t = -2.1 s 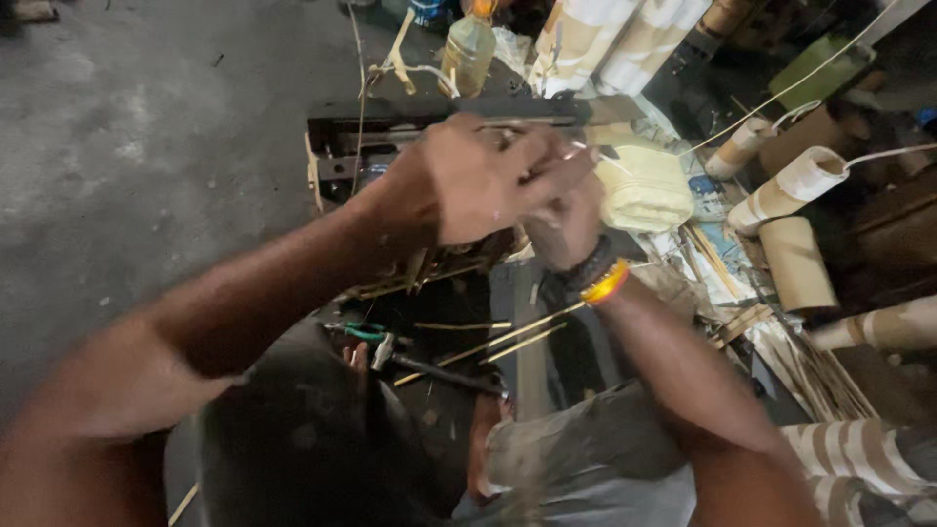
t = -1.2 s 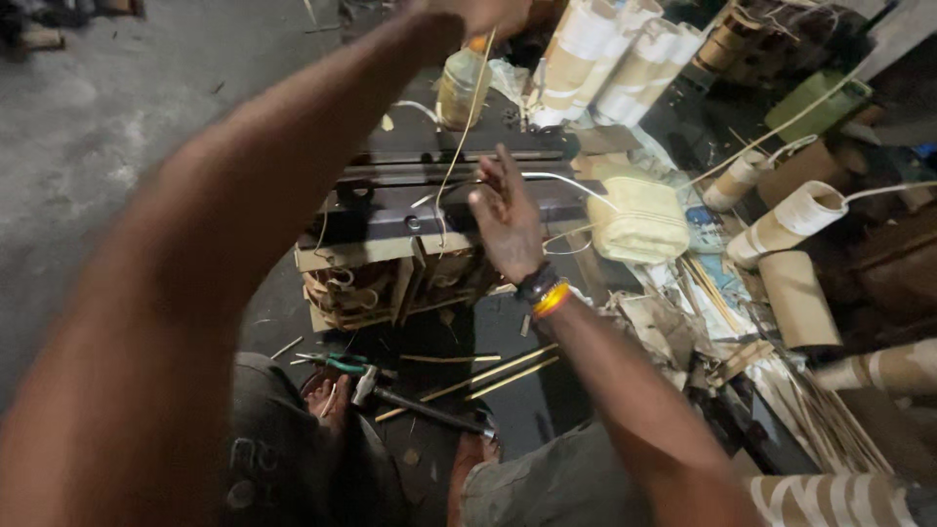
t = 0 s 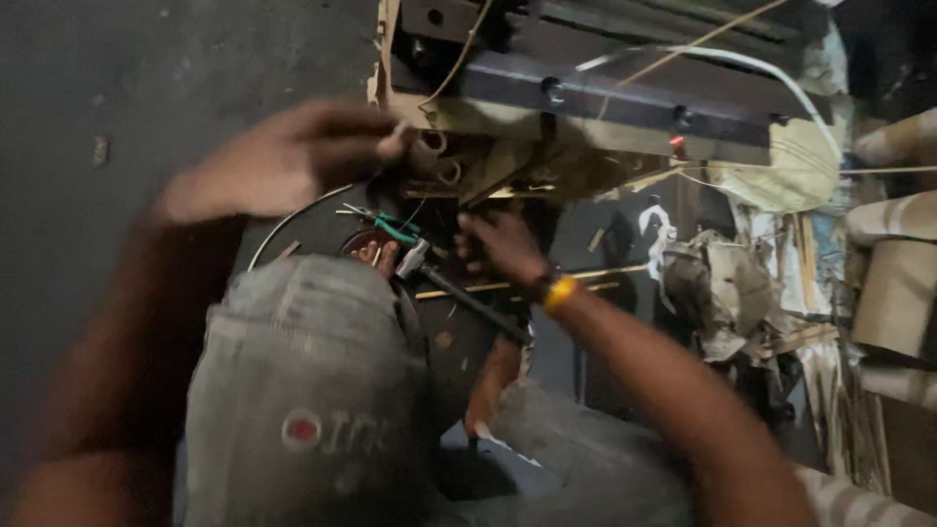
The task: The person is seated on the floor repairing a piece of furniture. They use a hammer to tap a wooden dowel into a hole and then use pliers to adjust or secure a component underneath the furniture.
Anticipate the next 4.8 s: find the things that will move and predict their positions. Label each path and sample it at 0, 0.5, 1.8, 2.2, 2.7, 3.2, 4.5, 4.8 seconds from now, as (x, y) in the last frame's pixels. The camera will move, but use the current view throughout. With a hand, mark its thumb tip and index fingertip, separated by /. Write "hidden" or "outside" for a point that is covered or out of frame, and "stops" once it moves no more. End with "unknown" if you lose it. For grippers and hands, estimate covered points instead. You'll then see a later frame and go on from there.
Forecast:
short white insulating sleeve: hidden (361, 237) (358, 273) (361, 282) (361, 281) (385, 273) (411, 243) (415, 240)
left hand: (400, 151)/(420, 139) (355, 223)/(355, 231) (355, 283)/(357, 279) (355, 290)/(350, 284) (355, 288)/(349, 286) (378, 280)/(373, 270) (405, 252)/(406, 251) (418, 232)/(410, 234)
right hand: (464, 217)/(461, 224) (406, 237)/(399, 234) (381, 274)/(370, 269) (379, 276)/(372, 269) (378, 277)/(372, 273) (405, 255)/(388, 252) (429, 238)/(417, 228) (427, 230)/(419, 231)

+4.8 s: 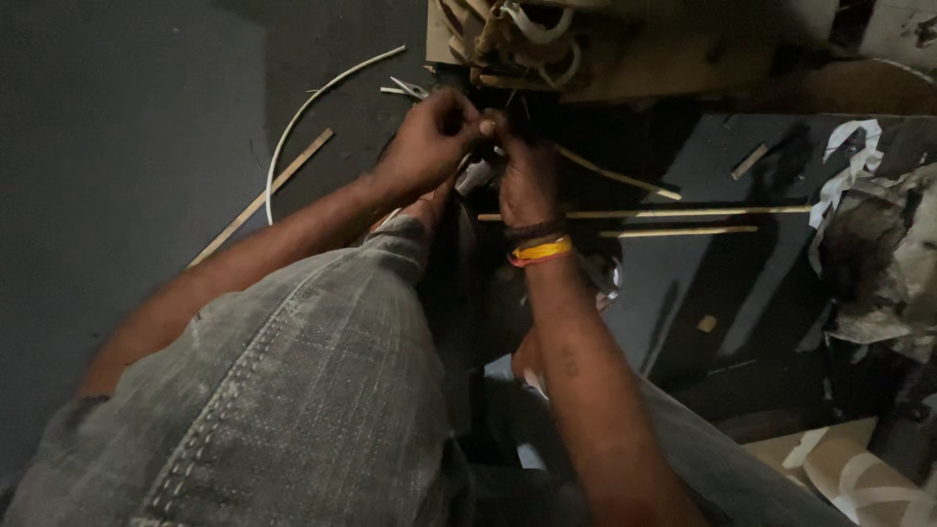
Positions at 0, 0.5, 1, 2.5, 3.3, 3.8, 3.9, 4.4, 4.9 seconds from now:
left hand: (487, 127)/(475, 126) (482, 145)/(478, 135) (482, 149)/(477, 143) (486, 125)/(489, 115) (488, 137)/(479, 119) (481, 120)/(486, 97) (489, 129)/(490, 101) (497, 125)/(498, 111) (502, 113)/(499, 104)
right hand: (501, 120)/(490, 119) (510, 123)/(498, 115) (506, 119)/(508, 119) (508, 118)/(504, 104) (525, 117)/(521, 100) (522, 100)/(525, 86) (532, 100)/(538, 85) (546, 111)/(553, 99) (544, 86)/(542, 76)

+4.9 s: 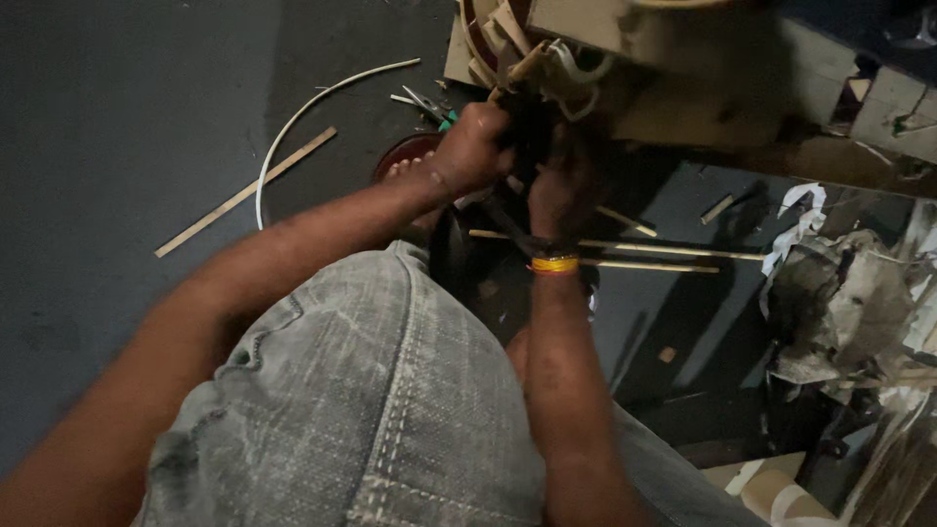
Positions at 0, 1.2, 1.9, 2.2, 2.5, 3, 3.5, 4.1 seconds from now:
left hand: (513, 145)/(512, 136) (535, 135)/(538, 130) (524, 126)/(529, 114) (517, 132)/(517, 121) (518, 132)/(522, 121) (519, 128)/(525, 126) (520, 127)/(516, 129) (518, 129)/(515, 128)
right hand: (560, 128)/(556, 119) (569, 135)/(579, 118) (564, 127)/(575, 111) (562, 122)/(575, 106) (560, 122)/(569, 102) (554, 106)/(589, 95) (548, 136)/(563, 114) (543, 132)/(554, 107)

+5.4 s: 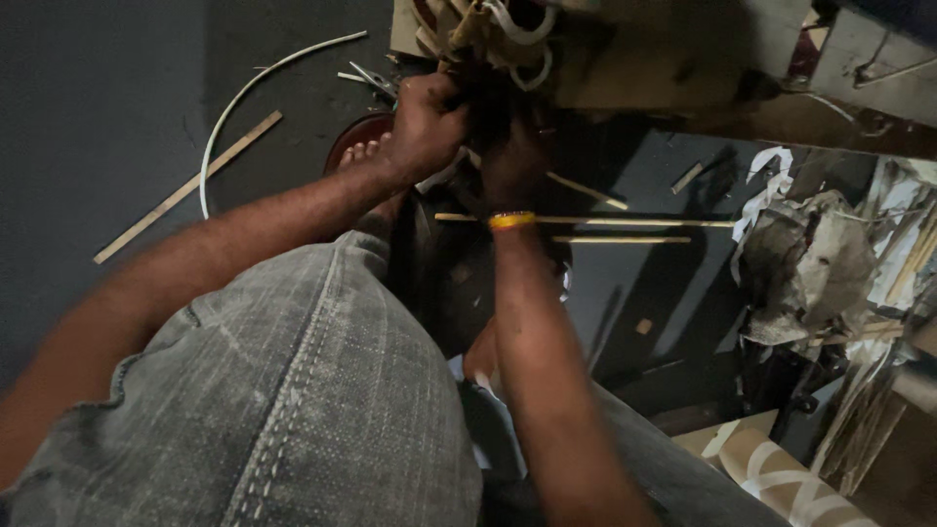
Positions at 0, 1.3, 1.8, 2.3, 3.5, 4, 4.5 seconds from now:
left hand: (475, 97)/(480, 97) (474, 102)/(460, 105) (479, 102)/(465, 103) (477, 105)/(465, 103) (474, 103)/(463, 103) (478, 98)/(485, 85) (477, 99)/(463, 104)
right hand: (487, 107)/(504, 85) (528, 89)/(538, 83) (510, 102)/(520, 85) (527, 107)/(547, 94) (500, 121)/(495, 96) (502, 122)/(523, 120) (517, 100)/(529, 81)

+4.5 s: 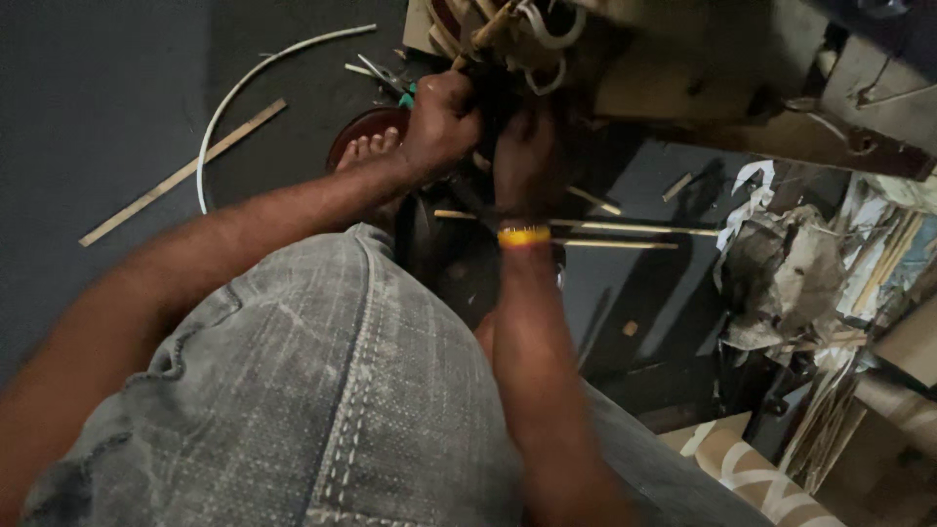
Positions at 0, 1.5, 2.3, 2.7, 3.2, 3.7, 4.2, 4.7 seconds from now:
left hand: (481, 101)/(467, 105) (483, 98)/(489, 94) (479, 100)/(472, 101) (480, 99)/(469, 101) (482, 103)/(469, 104) (483, 102)/(472, 110) (478, 99)/(469, 104) (479, 99)/(470, 99)
right hand: (521, 104)/(533, 86) (519, 112)/(520, 98) (511, 143)/(531, 131) (514, 115)/(518, 103) (534, 102)/(550, 91) (492, 120)/(521, 88) (517, 107)/(509, 105) (511, 111)/(509, 106)

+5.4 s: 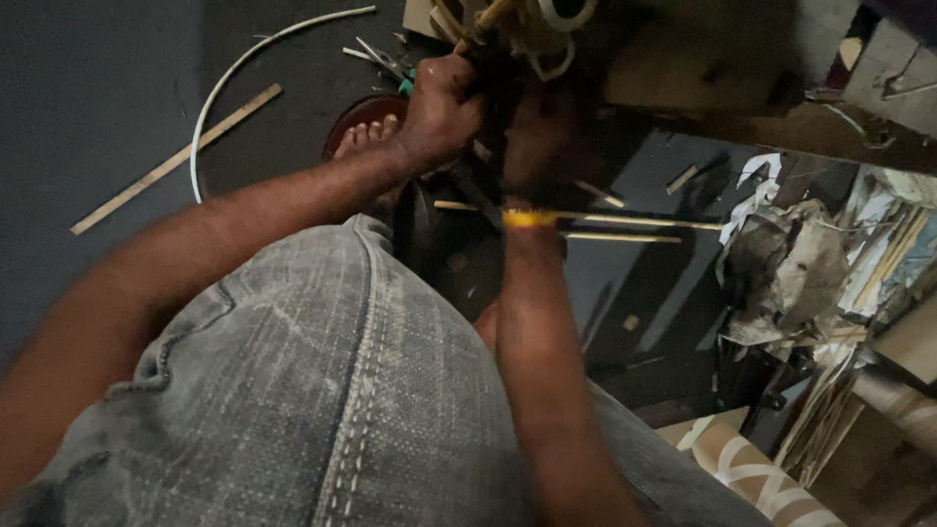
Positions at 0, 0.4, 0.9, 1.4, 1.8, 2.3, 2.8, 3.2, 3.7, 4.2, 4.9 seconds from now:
right hand: (535, 76)/(550, 77) (497, 106)/(521, 78) (520, 124)/(523, 108) (518, 103)/(524, 98) (545, 94)/(555, 86) (524, 111)/(541, 88) (504, 107)/(529, 76) (510, 107)/(520, 83) (541, 91)/(561, 75) (520, 118)/(530, 98) (510, 119)/(514, 97)

